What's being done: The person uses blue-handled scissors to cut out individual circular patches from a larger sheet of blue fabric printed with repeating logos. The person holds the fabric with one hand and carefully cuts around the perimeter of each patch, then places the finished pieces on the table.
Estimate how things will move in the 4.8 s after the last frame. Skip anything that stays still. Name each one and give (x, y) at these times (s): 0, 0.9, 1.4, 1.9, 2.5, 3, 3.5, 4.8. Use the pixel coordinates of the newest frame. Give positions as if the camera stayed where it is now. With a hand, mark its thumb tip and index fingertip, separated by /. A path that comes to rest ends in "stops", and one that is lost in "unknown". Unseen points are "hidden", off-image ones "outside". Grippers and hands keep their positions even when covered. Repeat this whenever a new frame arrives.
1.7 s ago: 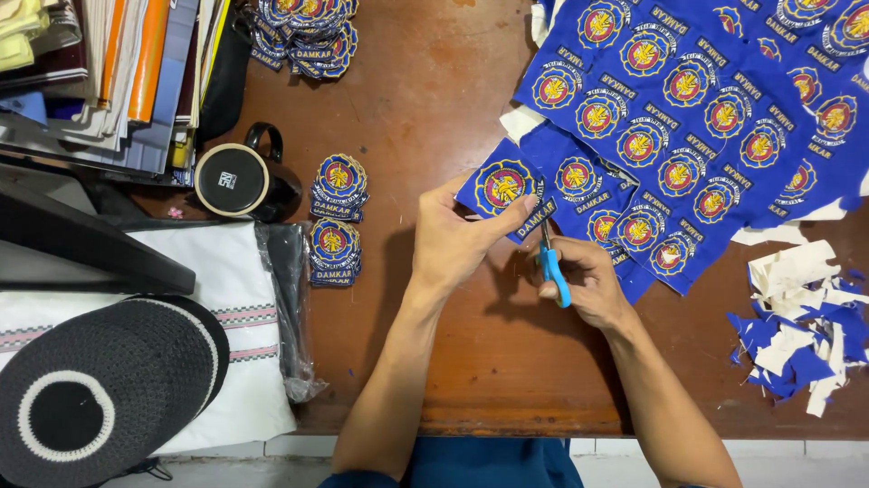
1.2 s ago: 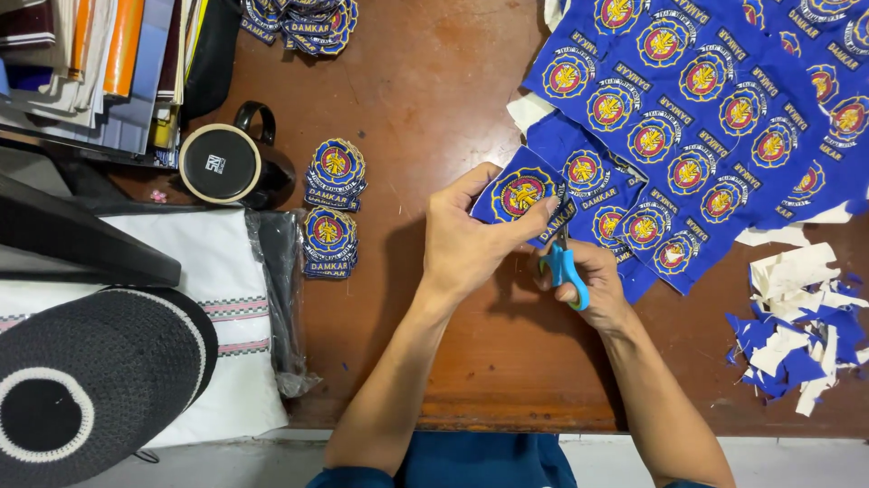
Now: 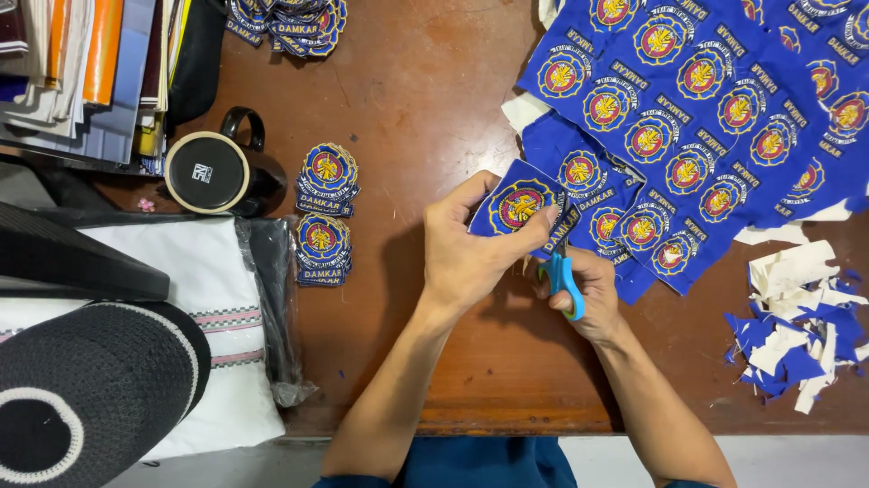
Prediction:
blue-handled scissors: (559, 263) (564, 264) (566, 263) (563, 262) (560, 265) (535, 257) (503, 263) (502, 261)
blue fabric piece with a single DAMKAR logo: (523, 210) (527, 214) (528, 213) (527, 212) (526, 212) (489, 206) (452, 214) (455, 218)
left hand: (547, 212)/(524, 207) (555, 218)/(533, 209) (554, 216)/(534, 210) (555, 214)/(535, 213) (557, 209)/(541, 219) (518, 200)/(499, 222) (477, 203)/(463, 216) (481, 210)/(468, 211)
right hand: (548, 300)/(537, 276) (550, 304)/(537, 282) (547, 301)/(536, 287) (546, 299)/(539, 275) (542, 302)/(535, 287) (538, 287)/(518, 291) (522, 290)/(499, 306) (505, 295)/(508, 295)

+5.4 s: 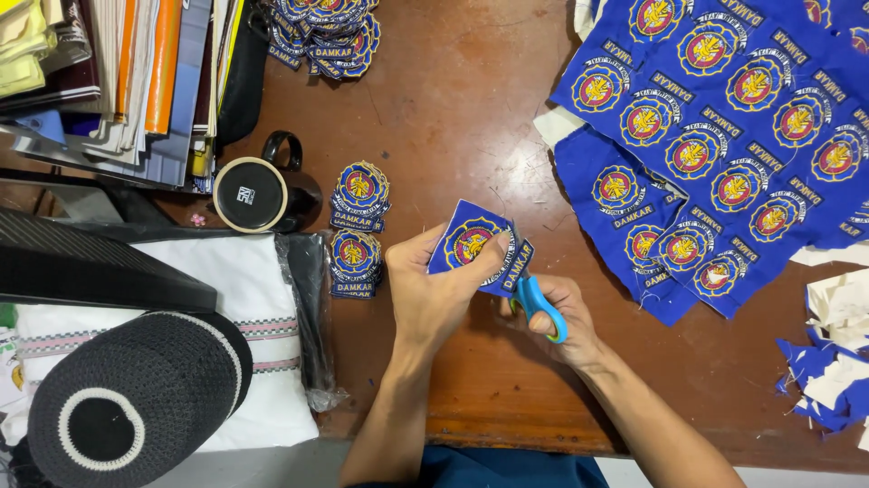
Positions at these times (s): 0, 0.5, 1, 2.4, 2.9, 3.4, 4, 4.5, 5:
blue fabric piece with a single DAMKAR logo: (478, 247) (479, 248) (480, 250) (479, 252) (477, 256) (480, 263) stops
left hand: (505, 238)/(493, 236) (506, 240)/(492, 235) (509, 241)/(495, 236) (513, 248)/(497, 240) (511, 257)/(497, 248) (514, 267)/(499, 256) (517, 268)/(502, 257) stops

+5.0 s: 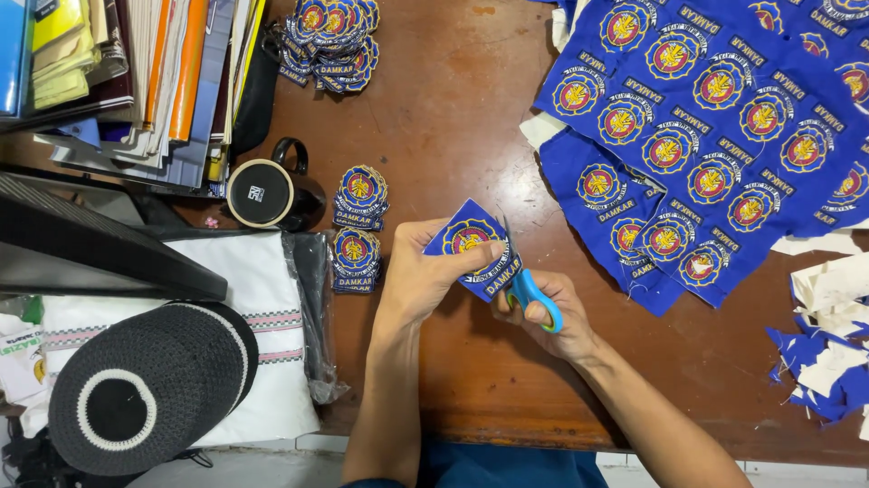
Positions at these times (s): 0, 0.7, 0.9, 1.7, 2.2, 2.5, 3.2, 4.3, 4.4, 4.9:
blue-handled scissors: (521, 275) (522, 277) (523, 278) (536, 263) (536, 253) (531, 258) (528, 259) (525, 270) stops
blue fabric piece with a single DAMKAR logo: (472, 245) (473, 249) (473, 250) (476, 247) (465, 230) (462, 220) (466, 220) (480, 232) stops
left hand: (505, 251)/(493, 239) (505, 254)/(493, 241) (503, 258)/(493, 242) (509, 253)/(496, 240) (496, 233)/(479, 220) (493, 226)/(477, 216) (491, 227)/(477, 216) (508, 237)/(491, 220) stops
right hand: (527, 305)/(520, 315) (526, 308)/(522, 314) (529, 312)/(524, 315) (539, 288)/(529, 299) (514, 290)/(516, 277) (512, 296)/(519, 290) (506, 293)/(523, 293) (511, 310)/(507, 285) (509, 311)/(509, 292) (504, 310)/(511, 293)

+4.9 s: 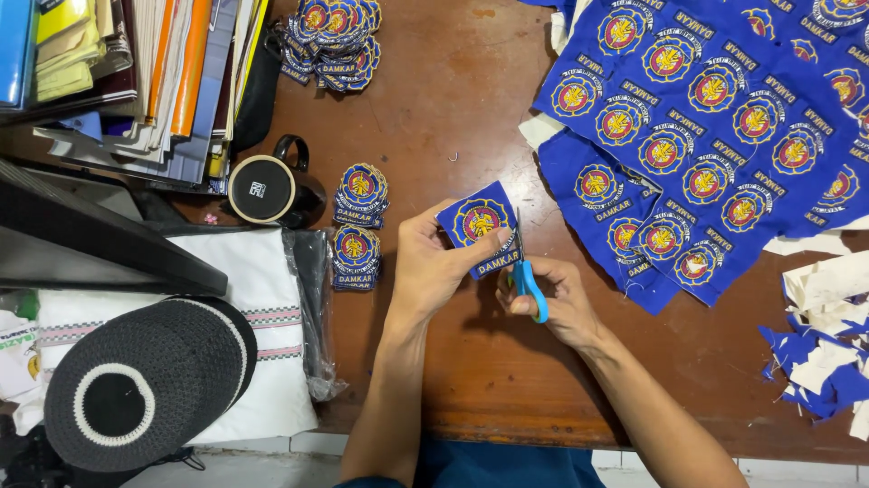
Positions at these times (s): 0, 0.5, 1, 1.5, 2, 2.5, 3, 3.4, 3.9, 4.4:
blue fabric piece with a single DAMKAR logo: (481, 226) (478, 225) (479, 227) (478, 226) (474, 225) (468, 213) (482, 193) (506, 206) (507, 207) (511, 196)
left hand: (507, 233)/(488, 214) (503, 231)/(487, 211) (505, 233)/(486, 214) (501, 232)/(483, 209) (499, 230)/(481, 207) (501, 224)/(486, 211) (487, 218)/(476, 195) (491, 223)/(478, 202) (489, 213)/(483, 204) (493, 209)/(484, 204)
right hand: (502, 305)/(509, 289) (502, 301)/(510, 297) (497, 304)/(505, 293) (500, 302)/(513, 299) (503, 298)/(512, 301) (500, 291)/(516, 285) (521, 313)/(540, 301) (520, 316)/(542, 311) (517, 320)/(544, 315) (511, 313)/(510, 308)

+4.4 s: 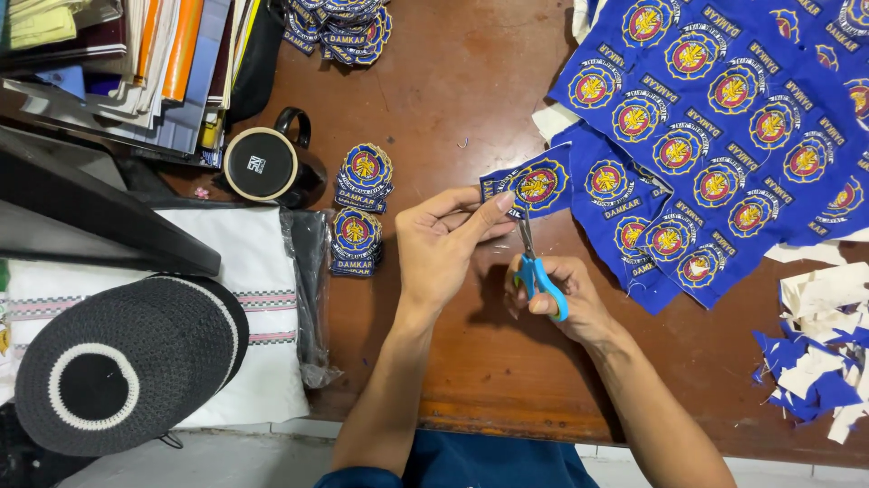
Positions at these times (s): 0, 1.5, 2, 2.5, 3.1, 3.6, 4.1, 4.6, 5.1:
blue-handled scissors: (532, 266) (556, 256) (555, 257) (553, 258) (555, 256) (554, 259) (541, 266) (534, 275) (530, 275)
blue fabric piece with a single DAMKAR logo: (528, 187) (551, 192) (551, 193) (550, 195) (549, 193) (550, 191) (548, 192) (541, 208) (541, 212)
left hand: (509, 199)/(499, 193) (537, 214)/(525, 213) (542, 214)/(527, 218) (539, 218)/(523, 223) (538, 216)/(522, 221) (544, 209)/(529, 207) (522, 204)/(516, 193) (515, 202)/(514, 196) (512, 201)/(513, 196)
right hand: (521, 308)/(517, 302) (549, 282)/(522, 286) (537, 285)/(518, 280) (536, 287)/(520, 281) (537, 286)/(527, 286) (537, 290)/(530, 293) (521, 306)/(526, 286) (520, 317)/(526, 303) (525, 319)/(529, 311)

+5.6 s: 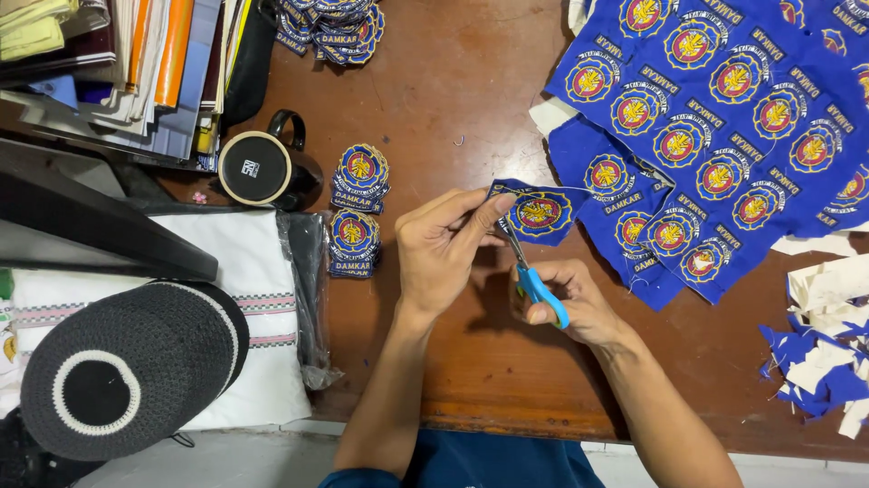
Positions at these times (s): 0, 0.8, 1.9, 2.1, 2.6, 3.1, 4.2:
blue fabric piece with a single DAMKAR logo: (535, 211) (532, 213) (533, 218) (533, 217) (531, 216) (519, 208) (527, 193)
right hand: (514, 317)/(523, 307) (517, 319)/(529, 312) (514, 324)/(521, 312) (511, 323)/(519, 311) (512, 327)/(518, 312) (519, 329)/(513, 305) (518, 308)/(517, 287)

